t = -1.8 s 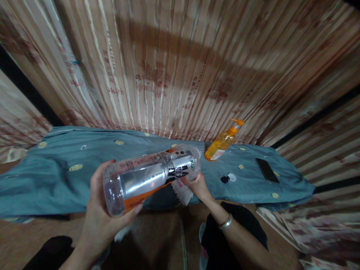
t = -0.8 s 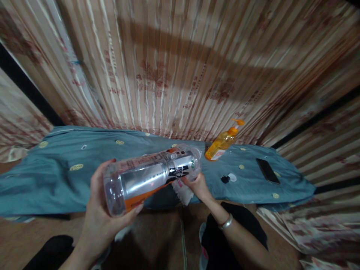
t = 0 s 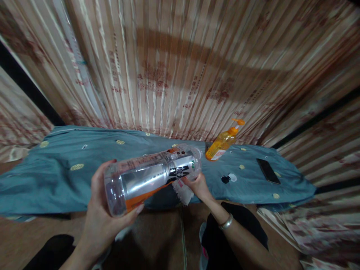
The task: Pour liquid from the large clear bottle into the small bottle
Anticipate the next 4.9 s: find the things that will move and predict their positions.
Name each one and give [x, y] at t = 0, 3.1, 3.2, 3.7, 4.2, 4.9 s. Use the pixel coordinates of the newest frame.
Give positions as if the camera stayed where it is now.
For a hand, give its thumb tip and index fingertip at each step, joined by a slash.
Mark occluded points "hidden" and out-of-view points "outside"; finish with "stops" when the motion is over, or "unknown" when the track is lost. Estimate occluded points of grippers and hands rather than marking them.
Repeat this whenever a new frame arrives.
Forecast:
left hand: [143, 199]/[112, 160] [141, 192]/[117, 159] [142, 191]/[119, 157] [138, 191]/[115, 155] stops

